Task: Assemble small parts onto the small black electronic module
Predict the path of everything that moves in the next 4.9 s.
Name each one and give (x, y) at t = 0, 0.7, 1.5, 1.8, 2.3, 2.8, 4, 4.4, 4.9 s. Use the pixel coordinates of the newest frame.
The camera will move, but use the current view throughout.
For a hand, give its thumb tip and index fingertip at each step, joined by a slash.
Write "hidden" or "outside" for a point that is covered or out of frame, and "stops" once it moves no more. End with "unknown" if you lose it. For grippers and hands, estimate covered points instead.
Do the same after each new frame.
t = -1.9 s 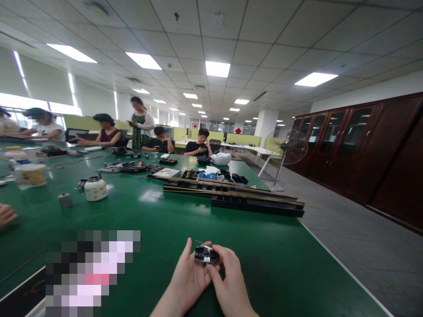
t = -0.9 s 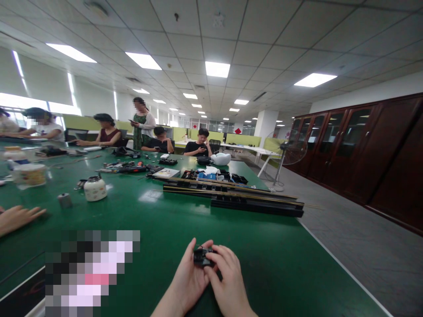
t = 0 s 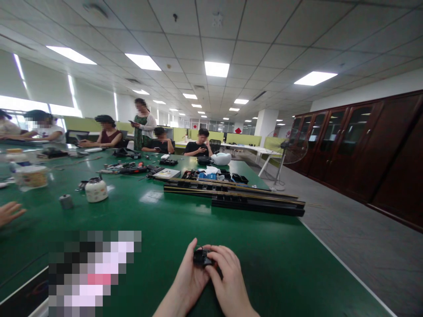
small gray metal part: hidden (229, 249) (235, 247) (217, 255) (209, 261) (208, 263) (207, 263) stops
right hand: (210, 267)/(205, 258) (230, 253)/(228, 243) (234, 251)/(233, 242) (219, 260)/(216, 250) (212, 266)/(207, 256) (211, 268)/(204, 260) (211, 269)/(205, 259) (212, 271)/(206, 256) (214, 266)/(211, 251)

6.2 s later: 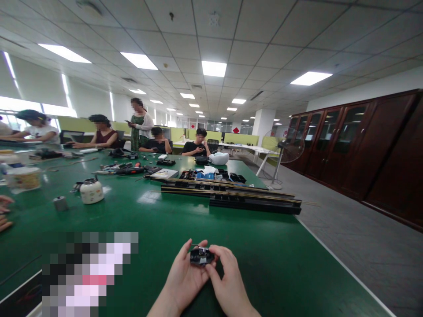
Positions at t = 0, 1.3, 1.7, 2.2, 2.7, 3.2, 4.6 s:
small gray metal part: (203, 260) (203, 258) (203, 260) (203, 262) (204, 262) (207, 260) (234, 245)
right hand: (211, 265)/(208, 251) (211, 265)/(206, 251) (207, 268)/(200, 261) (208, 270)/(202, 257) (208, 269)/(203, 259) (210, 265)/(206, 257) (233, 247)/(234, 239)

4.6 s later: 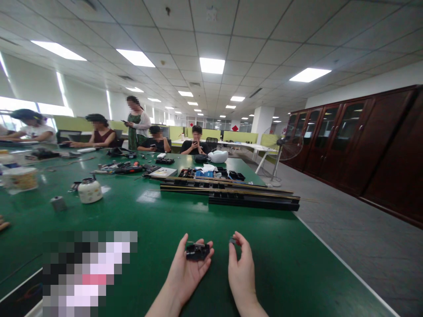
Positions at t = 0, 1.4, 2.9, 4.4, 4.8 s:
small black electronic module: (197, 252) (203, 251) (202, 259) stops
small gray metal part: (233, 241) (207, 256) (208, 263) (229, 246) (229, 246)
left hand: (192, 236)/(201, 241) (200, 238)/(205, 242) (199, 268)/(202, 249) (194, 265)/(199, 245) (193, 265)/(199, 245)
right hand: (232, 243)/(233, 235) (210, 262)/(204, 252) (209, 269)/(205, 262) (229, 249)/(226, 240) (230, 248)/(227, 239)

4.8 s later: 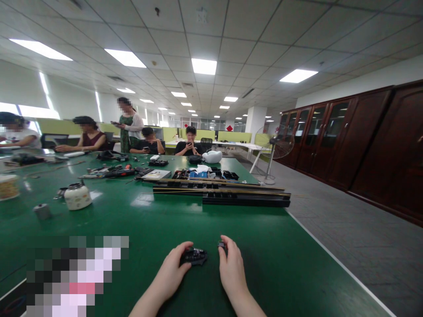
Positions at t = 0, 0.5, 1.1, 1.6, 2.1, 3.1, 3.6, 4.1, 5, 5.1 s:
small gray metal part: (222, 245) (222, 242) (200, 258) (199, 261) (199, 263) hidden hidden hidden hidden hidden
left hand: (186, 265)/(192, 245) (187, 265)/(192, 245) (188, 267)/(194, 247) (188, 267)/(195, 248) (189, 267)/(195, 248) (196, 259)/(194, 238) (194, 253)/(195, 237) (193, 249)/(195, 244) (193, 252)/(194, 238) (193, 253)/(194, 237)
right hand: (222, 247)/(220, 238) (222, 245)/(220, 238) (201, 261)/(197, 256) (201, 267)/(196, 260) (203, 268)/(197, 261) (202, 260)/(197, 256) (203, 255)/(198, 253) (203, 255)/(198, 251) (201, 260)/(199, 248) (201, 258)/(200, 246)

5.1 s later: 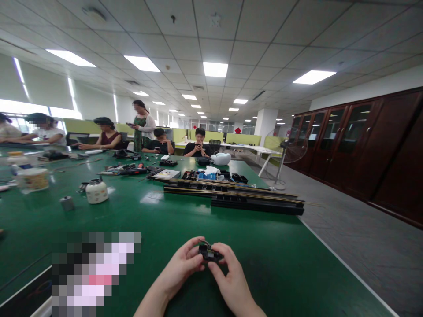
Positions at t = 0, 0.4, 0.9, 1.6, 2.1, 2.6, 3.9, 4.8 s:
left hand: (205, 256)/(205, 240) (207, 264)/(207, 241) (208, 268)/(209, 246) (206, 267)/(207, 242) (205, 264)/(207, 239) (201, 252)/(204, 244) (201, 246)/(204, 243) (202, 254)/(209, 241)
right hand: (212, 262)/(211, 249) (213, 257)/(217, 241) (209, 262)/(213, 246) (211, 263)/(208, 257) stops

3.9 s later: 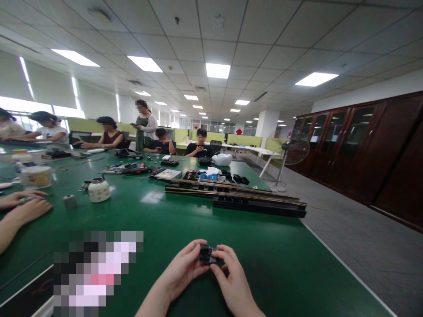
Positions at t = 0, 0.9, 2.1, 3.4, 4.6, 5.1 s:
small gray metal part: hidden hidden (216, 257) (236, 245) (211, 259) (210, 262)
left hand: (204, 247)/(206, 244) (204, 255)/(211, 242) (205, 264)/(209, 244) (201, 264)/(208, 243) (204, 247)/(210, 247) (204, 247)/(210, 248)
right hand: (215, 263)/(211, 257) (214, 265)/(211, 255) (218, 261)/(214, 253) (236, 249)/(236, 240) (213, 264)/(210, 255) (212, 266)/(207, 258)

